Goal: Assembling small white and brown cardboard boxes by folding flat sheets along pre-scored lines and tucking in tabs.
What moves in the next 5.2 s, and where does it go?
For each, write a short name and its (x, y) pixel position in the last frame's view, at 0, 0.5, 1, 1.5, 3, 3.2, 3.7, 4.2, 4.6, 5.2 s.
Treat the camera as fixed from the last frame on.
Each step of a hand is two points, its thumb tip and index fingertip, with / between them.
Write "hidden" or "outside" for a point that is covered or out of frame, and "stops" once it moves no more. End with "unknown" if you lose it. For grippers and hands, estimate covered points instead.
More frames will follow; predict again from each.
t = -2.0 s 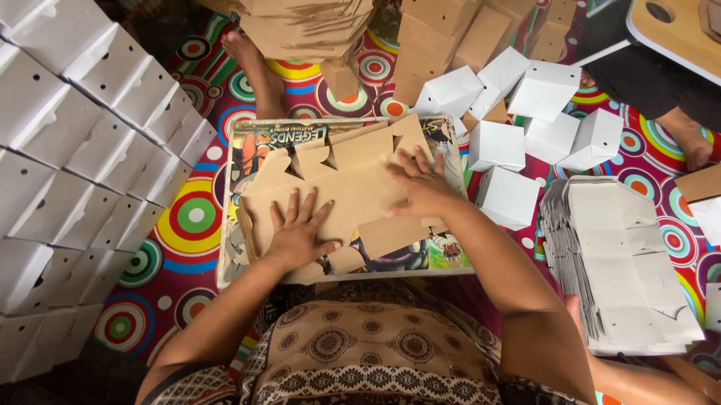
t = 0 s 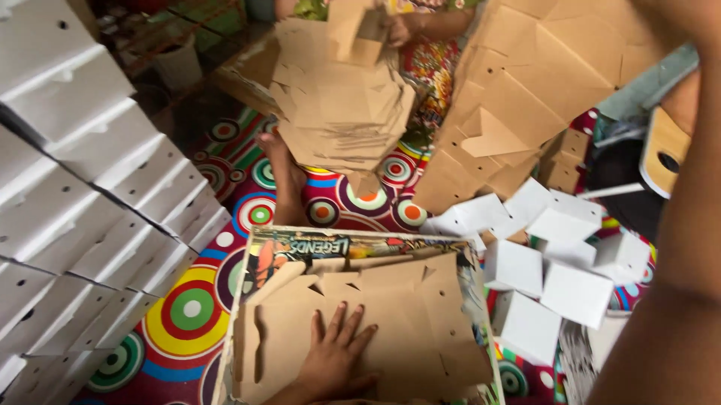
brown cardboard box with punched holes: hidden outside outside outside (404, 372) (401, 342) (399, 318) (395, 339) (406, 322) (455, 327)
left hand: (378, 378)/(373, 325) (367, 380)/(373, 334) (410, 400)/(424, 355) outside/(450, 362) (370, 376)/(365, 328) (362, 368)/(357, 339) (356, 403)/(356, 395) outside (350, 344)/(362, 338) (427, 342)/(419, 339)
right hand: outside outside outside outside (469, 340)/(457, 331) (489, 325)/(487, 319) (386, 369)/(384, 367) (428, 342)/(423, 335) outside/(352, 384) (477, 397)/(484, 369)

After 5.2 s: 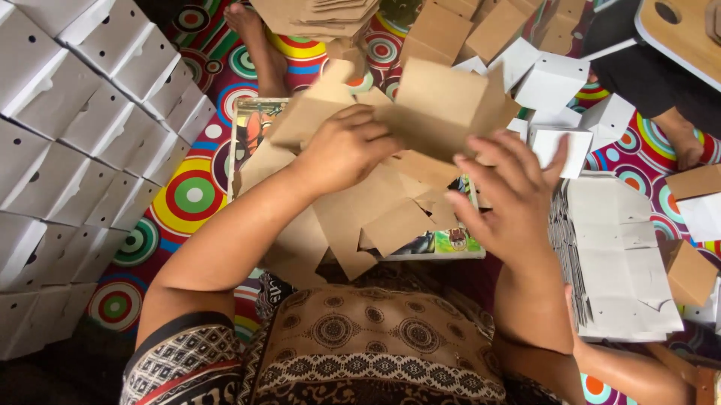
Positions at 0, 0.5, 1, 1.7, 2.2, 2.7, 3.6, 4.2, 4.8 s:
brown cardboard box with punched holes: (422, 118) (441, 79) (413, 91) (377, 30) (378, 31) (379, 76) (382, 154) (335, 183) (324, 183)
flat brown die-cut cardboard sheet: (349, 202) (349, 202) (349, 202) (345, 165) (352, 185) (350, 184) (331, 238) stops
left hand: (400, 147)/(393, 150) (375, 107)/(389, 100) (350, 105)/(356, 93) (330, 170)/(324, 144) (338, 200)/(336, 170) (333, 183)/(326, 156) (272, 143)/(259, 114) (234, 166)/(200, 142) (199, 188)/(188, 183)
right hand: (447, 188)/(452, 159) (493, 160)/(493, 162) (470, 141)/(472, 135) (451, 18)/(451, 11) (431, 5)/(429, 3) unknown

